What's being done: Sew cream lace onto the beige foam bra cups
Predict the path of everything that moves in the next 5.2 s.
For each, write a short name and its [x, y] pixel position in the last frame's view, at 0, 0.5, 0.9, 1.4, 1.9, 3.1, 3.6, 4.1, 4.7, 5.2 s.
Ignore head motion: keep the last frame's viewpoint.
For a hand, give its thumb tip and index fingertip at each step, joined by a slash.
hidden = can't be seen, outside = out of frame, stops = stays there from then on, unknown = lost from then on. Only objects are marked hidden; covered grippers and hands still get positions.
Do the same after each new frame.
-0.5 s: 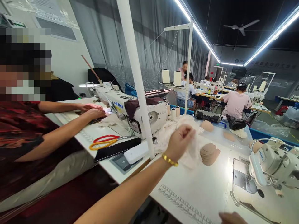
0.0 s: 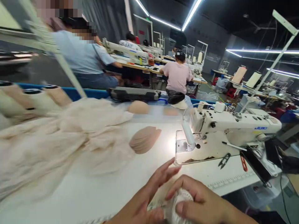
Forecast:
black thread snips: [224, 161] [226, 166] [188, 168] [210, 159] [218, 154] stops
cream lace piece: [158, 199] [126, 208] [159, 203] [173, 166] [172, 183] [168, 178] [168, 175] [168, 176] [173, 184] [182, 165]
beige foam bra cup: [171, 111] [171, 111] [171, 111] [171, 111] [171, 111] [171, 111] hidden hidden [175, 170] [183, 157]
left hand: [162, 222]/[179, 174] [165, 176]/[169, 172] [184, 180]/[178, 174] [150, 154]/[157, 147] [167, 187]/[171, 178] [150, 133]/[153, 126] unknown
right hand: [176, 213]/[169, 201] [229, 165]/[225, 163] [190, 172]/[190, 175] [214, 164]/[213, 158] [177, 173]/[176, 178] [182, 150]/[184, 159] [181, 151]/[183, 162] [186, 146]/[183, 156] [185, 165]/[183, 168] [189, 157]/[186, 162]

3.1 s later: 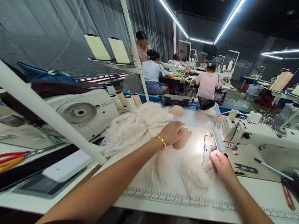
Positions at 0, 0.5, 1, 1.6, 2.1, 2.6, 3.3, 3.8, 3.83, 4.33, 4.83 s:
cream lace piece: [196, 175] [196, 172] [196, 173] [202, 182] [208, 167] [209, 162] [210, 162] [211, 161] [211, 161] [211, 161] [211, 156]
beige foam bra cup: [201, 116] hidden hidden [203, 169] [209, 160] [210, 159] [211, 159] [211, 158] [211, 158] [212, 158] [211, 153]
right hand: [210, 152]/[211, 162] [208, 153]/[209, 164] [213, 150]/[210, 159] [213, 167]/[211, 170] [215, 161]/[212, 166] [220, 162]/[213, 161] [220, 161]/[214, 159] [221, 159]/[217, 160] [221, 160]/[217, 160] [223, 161]/[218, 163] [221, 159]/[217, 160]

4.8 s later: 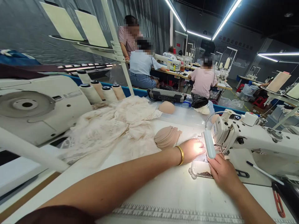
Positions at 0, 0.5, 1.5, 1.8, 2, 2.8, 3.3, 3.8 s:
cream lace piece: [201, 161] [187, 172] [190, 176] [191, 177] [191, 168] [206, 190] stops
beige foam bra cup: [202, 157] [196, 175] [199, 180] [199, 182] [199, 179] [207, 173] stops
left hand: [202, 153]/[201, 154] [195, 192]/[200, 191] [193, 161]/[196, 163] [197, 165]/[200, 166] [199, 179]/[205, 179] [193, 177]/[199, 182] [193, 177]/[198, 181] [194, 179]/[199, 182]
right hand: [212, 164]/[207, 164] [201, 180]/[202, 170] [205, 183]/[211, 165] [203, 186]/[211, 165] [205, 194]/[211, 165] [215, 166]/[206, 166] stops

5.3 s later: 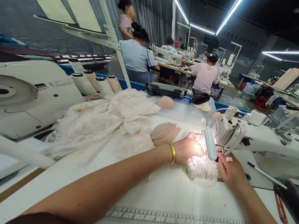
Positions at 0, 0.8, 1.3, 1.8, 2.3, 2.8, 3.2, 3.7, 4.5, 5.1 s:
cream lace piece: [203, 169] [202, 159] [207, 161] [207, 160] [205, 154] [203, 152] [203, 152] [202, 152] [198, 147] [192, 143]
beige foam bra cup: [204, 158] [203, 155] [207, 158] [208, 160] [206, 153] [204, 152] [204, 152] [204, 152] [200, 147] [200, 143]
left hand: [189, 158]/[197, 162] [196, 168]/[195, 159] [191, 164]/[198, 168] [191, 160]/[197, 166] [194, 156]/[197, 162] [195, 157]/[197, 161] [197, 157]/[197, 162] [195, 158]/[198, 162] [200, 165]/[195, 167] [197, 179]/[195, 179]
right hand: [221, 160]/[214, 157] [208, 171]/[205, 167] [220, 167]/[215, 172] [214, 162]/[209, 163] [214, 160]/[208, 157] [218, 161]/[213, 159] [219, 158]/[215, 159] [219, 160]/[216, 158] [213, 168]/[207, 169] [213, 163]/[208, 161]

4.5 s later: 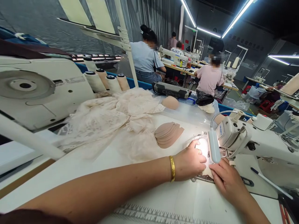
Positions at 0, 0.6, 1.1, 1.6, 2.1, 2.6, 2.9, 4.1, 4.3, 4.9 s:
cream lace piece: [201, 148] [196, 141] stops
cream lace piece: hidden hidden [136, 176] [168, 203] [168, 200] [181, 198] [180, 195] [175, 188] [174, 186] [177, 204]
stack of beige foam cups: [170, 103] [170, 103] [170, 103] [170, 103] [170, 103] [170, 103] [170, 103] [155, 123] [156, 124] [157, 122]
left hand: [202, 167]/[197, 169] [199, 181]/[196, 181] [150, 221]/[158, 204] [169, 176]/[162, 177] [181, 179]/[170, 174] [159, 135]/[168, 126] [167, 121]/[173, 116] [148, 128]/[155, 112] [149, 129]/[151, 124] [173, 170]/[175, 166]
right hand: [215, 171]/[209, 172] [215, 166]/[210, 163] [211, 175]/[207, 171] [187, 182]/[185, 169] [189, 185]/[195, 185] [196, 166]/[195, 169] [195, 167]/[194, 170] unknown

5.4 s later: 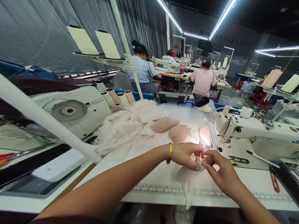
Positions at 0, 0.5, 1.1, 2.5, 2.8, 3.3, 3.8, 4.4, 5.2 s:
cream lace piece: [191, 179] [200, 158] [206, 155] [206, 156] [207, 155] [204, 147] [190, 165] [196, 166] [206, 184]
beige foam bra cup: [191, 168] [201, 155] [206, 152] [208, 151] [208, 151] [204, 144] [197, 170] [201, 167] [211, 169]
left hand: [197, 170]/[201, 162] [197, 162]/[192, 163] [200, 155]/[199, 158] [205, 151]/[205, 152] [206, 149]/[205, 151] [201, 147]/[204, 146] [194, 158]/[194, 153] [193, 149]/[196, 156] [199, 182]/[200, 185]
right hand: [205, 163]/[202, 155] [208, 157]/[205, 162] [216, 159]/[209, 161] [215, 153]/[212, 155] [215, 153]/[211, 154] [212, 153]/[209, 152] [201, 174]/[209, 156] [205, 173]/[212, 158] [215, 163]/[209, 166]

